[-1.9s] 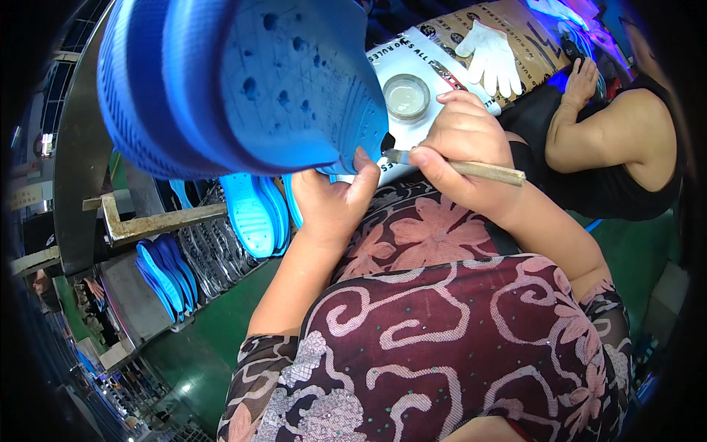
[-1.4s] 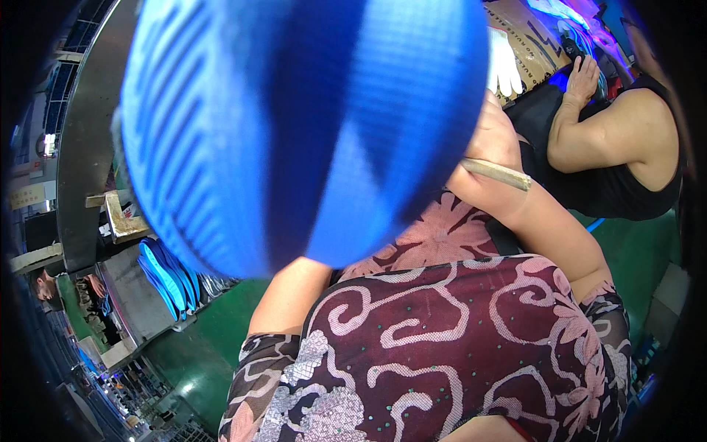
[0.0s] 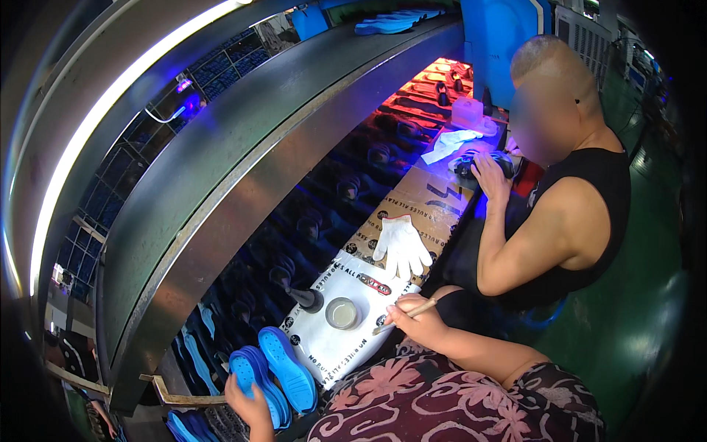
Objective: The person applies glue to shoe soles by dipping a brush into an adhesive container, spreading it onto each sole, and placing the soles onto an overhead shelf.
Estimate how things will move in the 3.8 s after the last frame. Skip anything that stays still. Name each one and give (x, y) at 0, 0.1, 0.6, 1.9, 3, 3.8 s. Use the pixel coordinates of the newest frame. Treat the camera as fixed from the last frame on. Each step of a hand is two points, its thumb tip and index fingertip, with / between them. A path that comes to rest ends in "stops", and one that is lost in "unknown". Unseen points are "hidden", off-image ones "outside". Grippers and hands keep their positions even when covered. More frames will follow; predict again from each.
wooden-handled glue brush: (407, 316) (396, 319) (394, 322) (355, 350) (351, 362) (425, 318)
blue shoe sole: (254, 387) (252, 385) (242, 383) (251, 346) (245, 358) (334, 259)
left hand: (255, 387)/(236, 376) (257, 406)/(238, 397) (252, 401)/(256, 390) (306, 374)/(291, 362) (305, 374)/(295, 365) (320, 303)/(331, 264)
right hand: (388, 310)/(391, 321) (376, 316)/(381, 326) (377, 317)/(379, 330) (330, 351)/(343, 354) (330, 358)/(341, 361) (396, 312)/(396, 323)

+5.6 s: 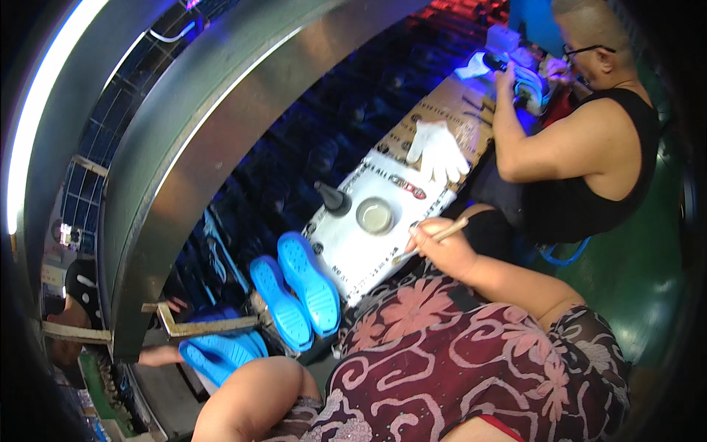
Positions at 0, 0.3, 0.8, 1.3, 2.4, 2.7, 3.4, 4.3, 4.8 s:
wooden-handled glue brush: (431, 240) (442, 220) (388, 209) (393, 205) (392, 258) (390, 261) (397, 260) (409, 250) (474, 215)
blue shoe sole: (308, 283) (308, 283) (308, 283) (311, 278) (264, 248) (266, 243) (273, 250) (258, 263) (416, 112)
right hand: (411, 233)/(412, 250) (423, 209)/(420, 226) (375, 209)/(382, 212) (378, 202)/(385, 208) (368, 257)/(378, 261) (362, 261)/(374, 262) (368, 266)/(380, 263) (380, 247)/(391, 253) (440, 209)/(440, 224)

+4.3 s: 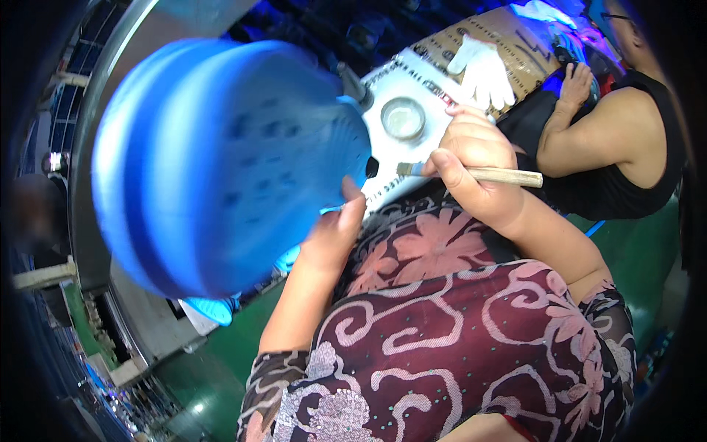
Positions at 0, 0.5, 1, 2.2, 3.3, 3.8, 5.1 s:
wooden-handled glue brush: (468, 173) (531, 155) (521, 149) (468, 155) (441, 186) (442, 192) (517, 146)
blue shoe sole: (249, 160) (536, 3) hidden hidden hidden hidden hidden
blue shoe sole: (265, 196) (265, 196) (265, 196) (269, 206) (283, 127) (272, 138) (324, 59)
left hand: (344, 185)/(317, 160) (520, 58)/(489, 5) outside (271, 232)/(279, 225) (353, 200)/(340, 182) (352, 199)/(343, 190) (365, 230)/(357, 156)
right hand: (431, 160)/(441, 171) (498, 134)/(492, 152) (503, 131)/(494, 146) (451, 134)/(445, 156) (401, 177)/(415, 183) (405, 189)/(420, 189) (479, 131)/(475, 153)

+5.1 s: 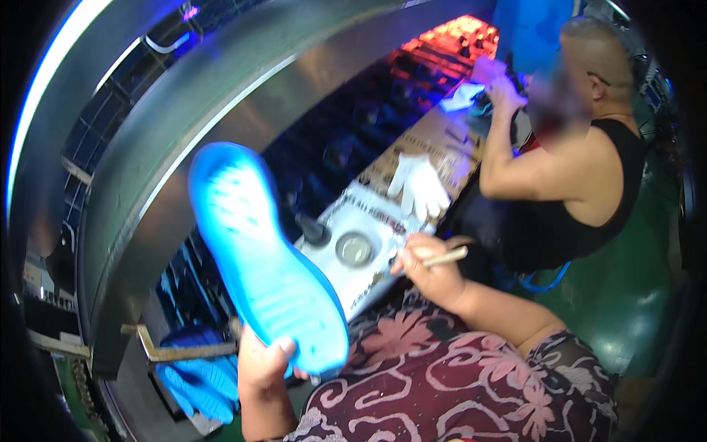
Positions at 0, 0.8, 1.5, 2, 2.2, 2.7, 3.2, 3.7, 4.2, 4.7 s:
wooden-handled glue brush: (431, 261) (448, 255) (421, 253) (363, 253) (370, 247) (380, 240) (361, 303) (361, 299) (372, 300) (371, 301)
blue shoe sole: (268, 260) outside hidden hidden hidden hidden hidden hidden hidden hidden
blue shoe sole: (290, 328) (290, 328) (290, 328) (288, 327) (285, 325) (245, 305) (246, 287) (247, 297) (242, 298) (246, 337)
left hand: (307, 346)/(305, 300) (340, 219)/(336, 210) (279, 339)/(271, 332) (295, 353)/(301, 347) (292, 350)/(299, 343) (293, 331)/(280, 318) (314, 317)/(302, 306) stops
right hand: (396, 260)/(398, 276) (435, 245)/(430, 260) (402, 245)/(399, 260) (350, 252)/(358, 255) (352, 246)/(360, 251) (361, 235)/(362, 247) (336, 304)/(345, 304) (336, 300)/(348, 301) (341, 306)/(354, 305) (340, 306)/(355, 307)

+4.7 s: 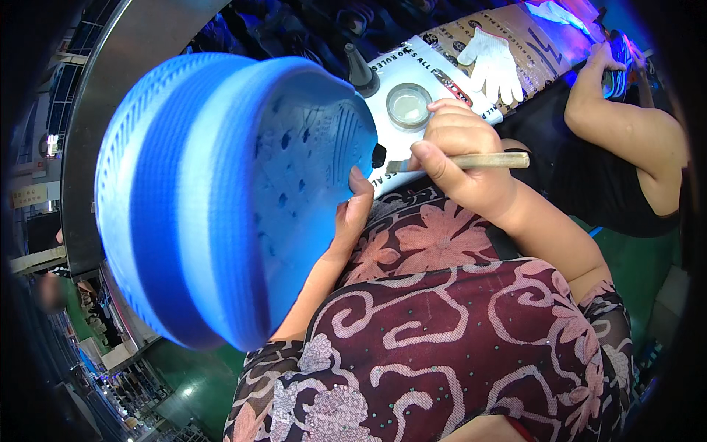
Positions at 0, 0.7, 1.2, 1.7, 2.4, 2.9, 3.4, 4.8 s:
wooden-handled glue brush: (457, 162) (500, 138) (532, 134) (519, 133) (492, 138) (464, 161) (463, 161) (470, 172)
blue shoe sole: (249, 193) (195, 78) hidden hidden hidden hidden hidden hidden
blue shoe sole: (266, 175) (266, 175) (266, 175) (266, 175) (257, 176) (260, 130) (285, 109) (339, 134)
left hand: (361, 169)/(349, 150) (323, 158)/(300, 111) unknown
right hand: (411, 157)/(428, 165) (461, 117)/(467, 137) (516, 116)/(513, 132) (508, 114)/(498, 131) (472, 120)/(465, 141) (428, 142)/(431, 163) (421, 151)/(430, 166) (413, 164)/(421, 169)

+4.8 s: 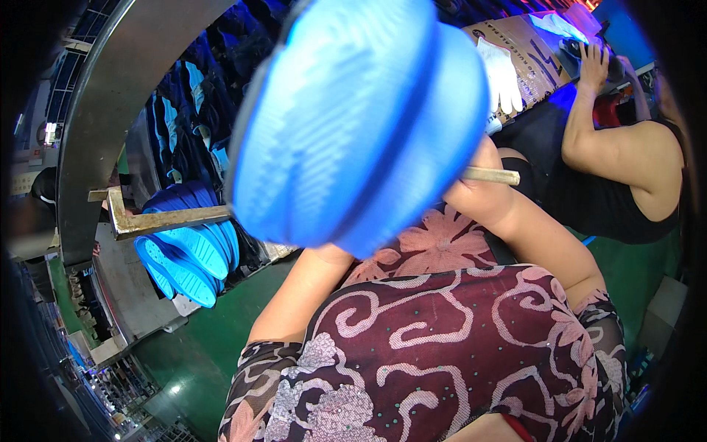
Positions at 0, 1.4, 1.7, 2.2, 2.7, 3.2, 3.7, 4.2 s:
wooden-handled glue brush: (473, 173) (511, 136) (375, 107) (239, 220) (243, 222) (251, 228) (287, 220) (327, 158)
stack of blue shoe soles: (179, 272) (179, 272) (179, 272) (188, 260) (199, 265) (240, 300) (267, 302) (254, 211)
stack of blue shoe soles: (202, 243) (202, 243) (202, 243) (190, 235) (202, 238) (240, 256) (267, 252) (292, 175)
left hand: (363, 179)/(356, 161) (352, 144)/(348, 131) (203, 288)/(185, 292) (185, 270)/(196, 261) (193, 271)/(203, 259) (242, 307)/(246, 289) (284, 306)/(285, 290) (260, 227)/(262, 217)
right hand: (419, 163)/(426, 169) (520, 110)/(492, 140) (356, 85)/(357, 121) (233, 239)/(243, 210) (230, 245)/(253, 211) (252, 261)/(250, 215) (293, 255)/(283, 211) (319, 193)/(326, 152)

